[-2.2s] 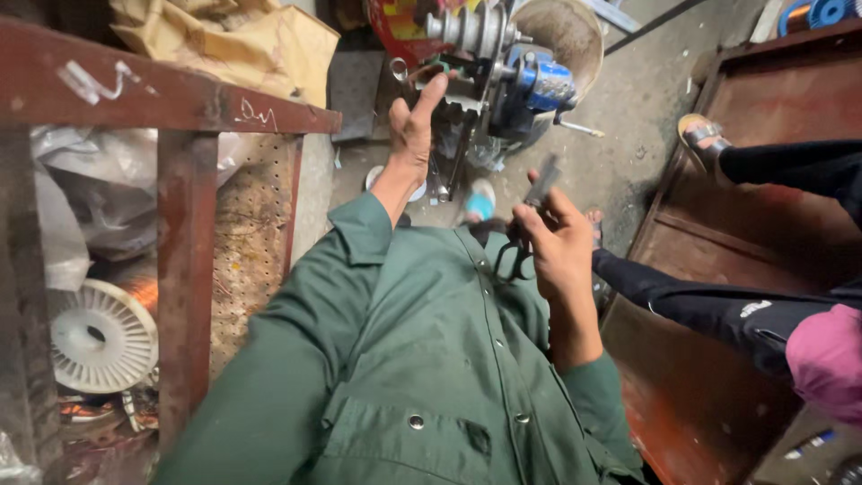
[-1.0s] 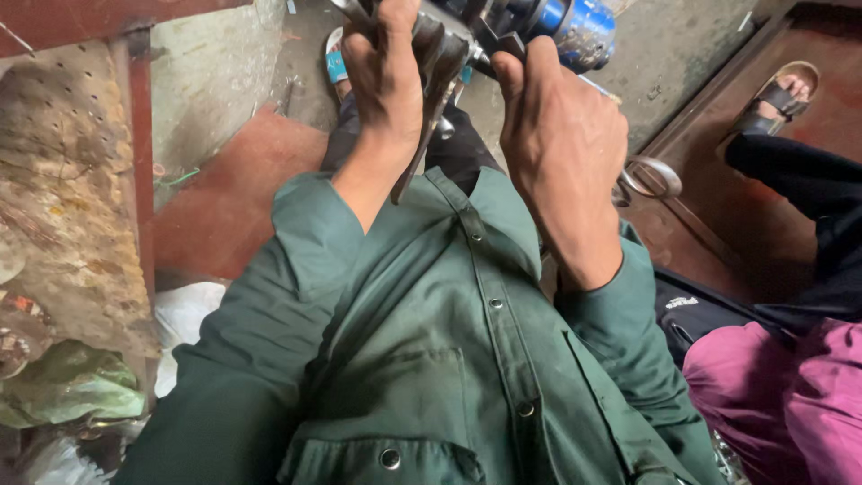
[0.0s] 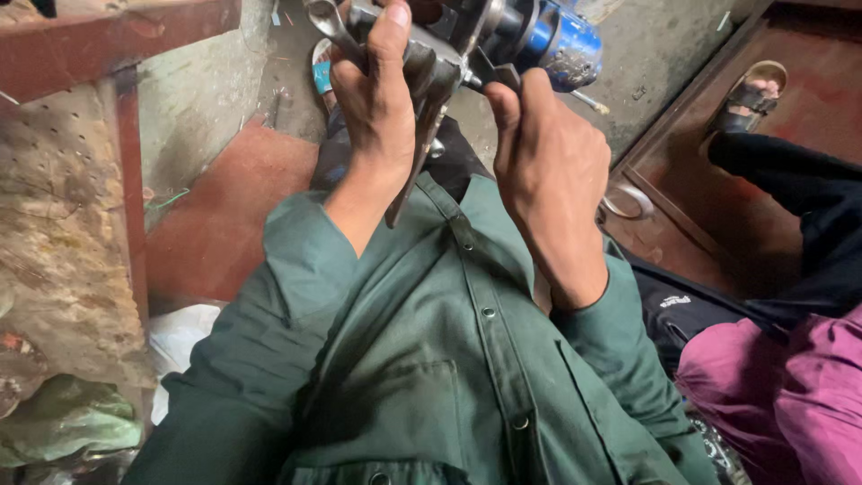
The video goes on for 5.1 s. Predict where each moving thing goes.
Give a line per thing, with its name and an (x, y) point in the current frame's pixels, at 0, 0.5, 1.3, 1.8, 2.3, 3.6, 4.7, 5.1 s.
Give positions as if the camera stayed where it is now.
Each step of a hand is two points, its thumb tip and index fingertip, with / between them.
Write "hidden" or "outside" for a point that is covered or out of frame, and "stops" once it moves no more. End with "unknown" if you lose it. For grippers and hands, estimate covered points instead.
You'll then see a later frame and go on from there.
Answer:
black-handled metal scissors: (617, 197) (614, 201) (478, 167) (482, 193) (468, 144) (465, 225) (491, 189) (480, 92)
left hand: (389, 11)/(405, 28) (392, 15)/(409, 66) (387, 11)/(407, 24) (388, 7)/(408, 40) (389, 12)/(408, 31) (386, 8)/(402, 13) (383, 6)/(411, 28) (381, 12)/(408, 18)
right hand: (496, 90)/(528, 111) (488, 91)/(523, 111) (460, 135)/(473, 83) (471, 140)/(503, 70) (459, 142)/(493, 86) (459, 138)/(509, 70) (486, 142)/(495, 101) (480, 139)/(489, 110)

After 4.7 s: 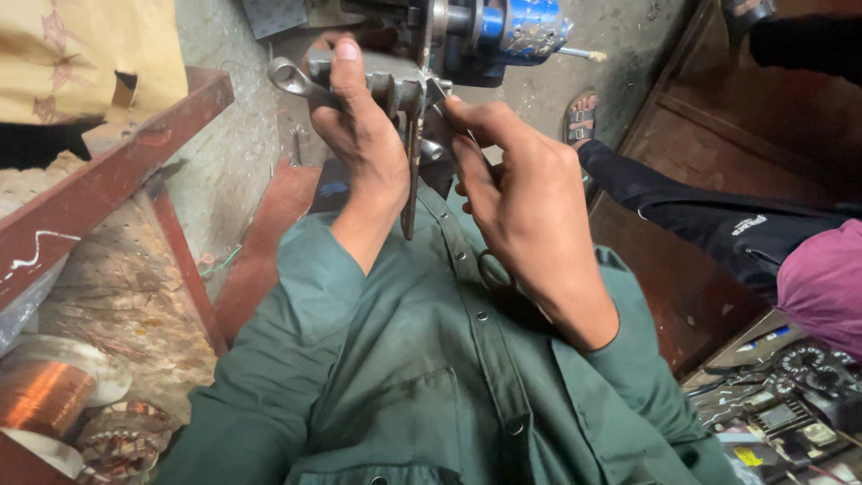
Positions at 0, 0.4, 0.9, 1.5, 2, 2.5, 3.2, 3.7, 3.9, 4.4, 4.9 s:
black-handled metal scissors: (478, 189) (440, 105) (436, 110) (436, 118) (437, 108) (538, 219) (443, 27) (535, 174) (556, 186) (562, 178) (566, 186)
left hand: (339, 50)/(373, 56) (337, 58)/(367, 48) (340, 49)/(383, 61) (337, 51)/(379, 61) (336, 48)/(354, 46) (339, 49)/(366, 41) (340, 44)/(367, 48) (338, 40)/(360, 49) (337, 47)/(353, 45) (335, 40)/(364, 53) (332, 42)/(352, 45)
right hand: (461, 147)/(458, 106) (455, 146)/(453, 118) (449, 165)/(445, 122) (452, 160)/(449, 129) (453, 153)/(452, 128) (474, 99)/(471, 69) (466, 69)/(463, 48) (483, 86)/(485, 79) (481, 100)/(475, 84) stops

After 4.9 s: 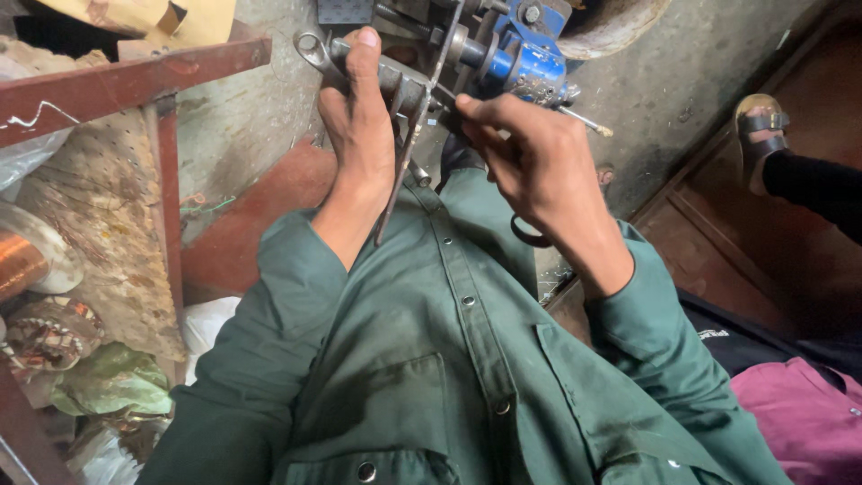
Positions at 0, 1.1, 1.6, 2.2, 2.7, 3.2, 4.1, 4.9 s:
black-handled metal scissors: (523, 222) (517, 232) (503, 224) (492, 211) (475, 197) (465, 187) (445, 154) (429, 127)
left hand: (361, 37)/(382, 47) (364, 39)/(384, 37) (366, 38)/(394, 68) (366, 35)/(391, 57) (365, 31)/(389, 50) stops
right hand: (469, 123)/(473, 106) (463, 129)/(463, 111) (471, 127)/(470, 112) (464, 125)/(462, 109) (465, 123)/(465, 104) (464, 125)/(466, 104) (460, 138)/(460, 118) (434, 144)/(442, 125)

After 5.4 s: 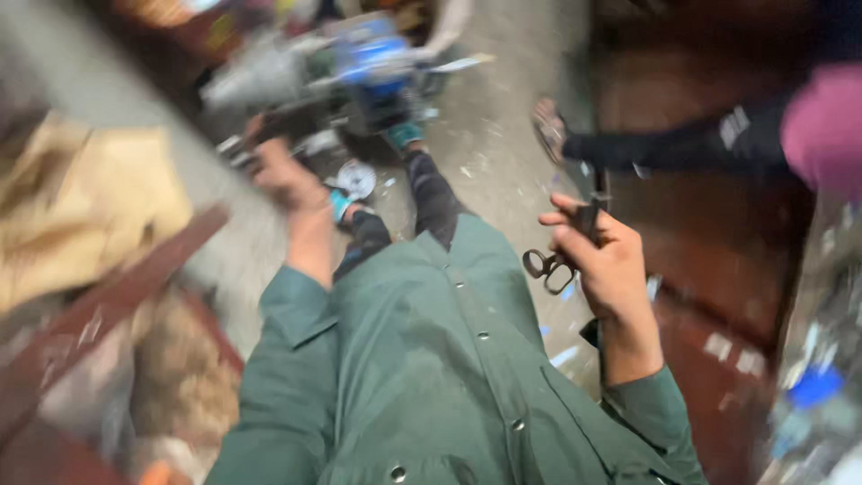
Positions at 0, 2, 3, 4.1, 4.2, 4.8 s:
white marker pen with blue cap: hidden (648, 223) (347, 121) (339, 126) (337, 127) (330, 134)
steel ring spanner: (276, 148) (342, 131) (317, 189) (305, 187) (304, 186) (311, 189)
left hand: (257, 105)/(266, 113) (350, 128)/(338, 112) (273, 148)/(309, 147) stops
right hand: (564, 231)/(567, 196) (601, 222)/(594, 206) (357, 122)/(339, 114) (365, 114)/(333, 114) (365, 111)/(332, 113) (361, 118)/(325, 121)

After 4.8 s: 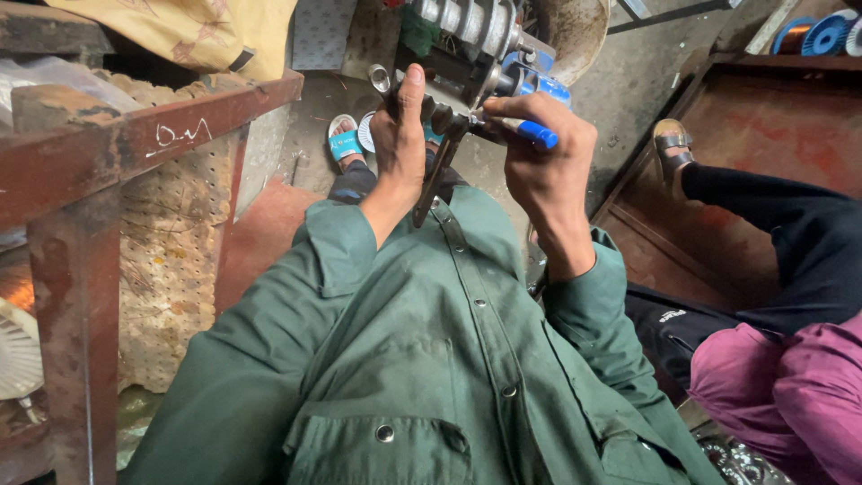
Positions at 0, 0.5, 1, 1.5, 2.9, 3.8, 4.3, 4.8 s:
white marker pen with blue cap: (517, 127) (523, 126) (536, 125) (549, 124) (532, 115) (537, 111) (582, 110) (609, 137)
steel ring spanner: (404, 132) (404, 126) (404, 119) (419, 136) (417, 133) (420, 132) (414, 131) (398, 108)
stepped metal coil former: (436, 112) (440, 111) (444, 105) (447, 112) (448, 110) (449, 109) (444, 112) (426, 79)
left hand: (412, 74)/(431, 100) (415, 73)/(426, 113) (422, 58)/(432, 88) (434, 77)/(442, 96) (431, 79)/(442, 93) (433, 80)/(447, 94) (433, 84)/(444, 78) (424, 86)/(412, 68)
right hand: (520, 124)/(499, 104) (509, 123)/(498, 104) (743, 150)/(746, 124) (526, 117)/(525, 103) (514, 113)/(508, 100) (513, 109)/(509, 96) (549, 107)/(557, 91) (579, 143)/(583, 123)

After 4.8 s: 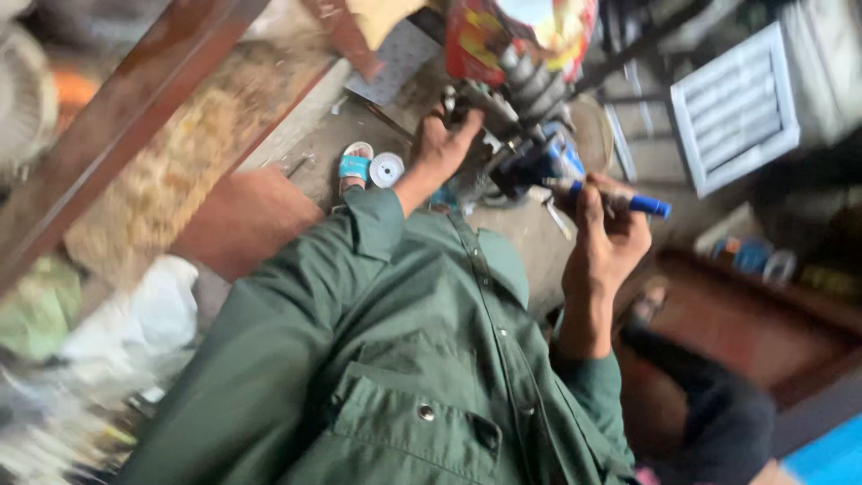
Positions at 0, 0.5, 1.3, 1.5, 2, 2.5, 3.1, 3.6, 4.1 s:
white marker pen with blue cap: (613, 198) (488, 175) (167, 279) (154, 253) (124, 194) stops
steel ring spanner: (451, 121) (233, 364) (206, 355) (199, 352) (179, 345) hidden hidden hidden hidden
stepped metal coil former: (488, 105) hidden hidden hidden hidden (483, 99) (483, 99) (487, 113) (489, 130)
left hand: (479, 115)/(473, 101) (294, 300)/(277, 279) (172, 321)/(129, 302) (115, 262)/(91, 240) (327, 191)/(311, 165) (412, 131)/(418, 150) (447, 148)/(445, 112) (481, 100)/(487, 97) (514, 91)/(497, 96)
right hand: (591, 191)/(597, 181) (459, 195)/(459, 176) (243, 279)/(243, 267) (308, 243)/(306, 234) (453, 211)/(459, 199) (413, 170)/(417, 138) (496, 219)/(495, 218) (480, 167)/(460, 186) (481, 200)/(457, 193)

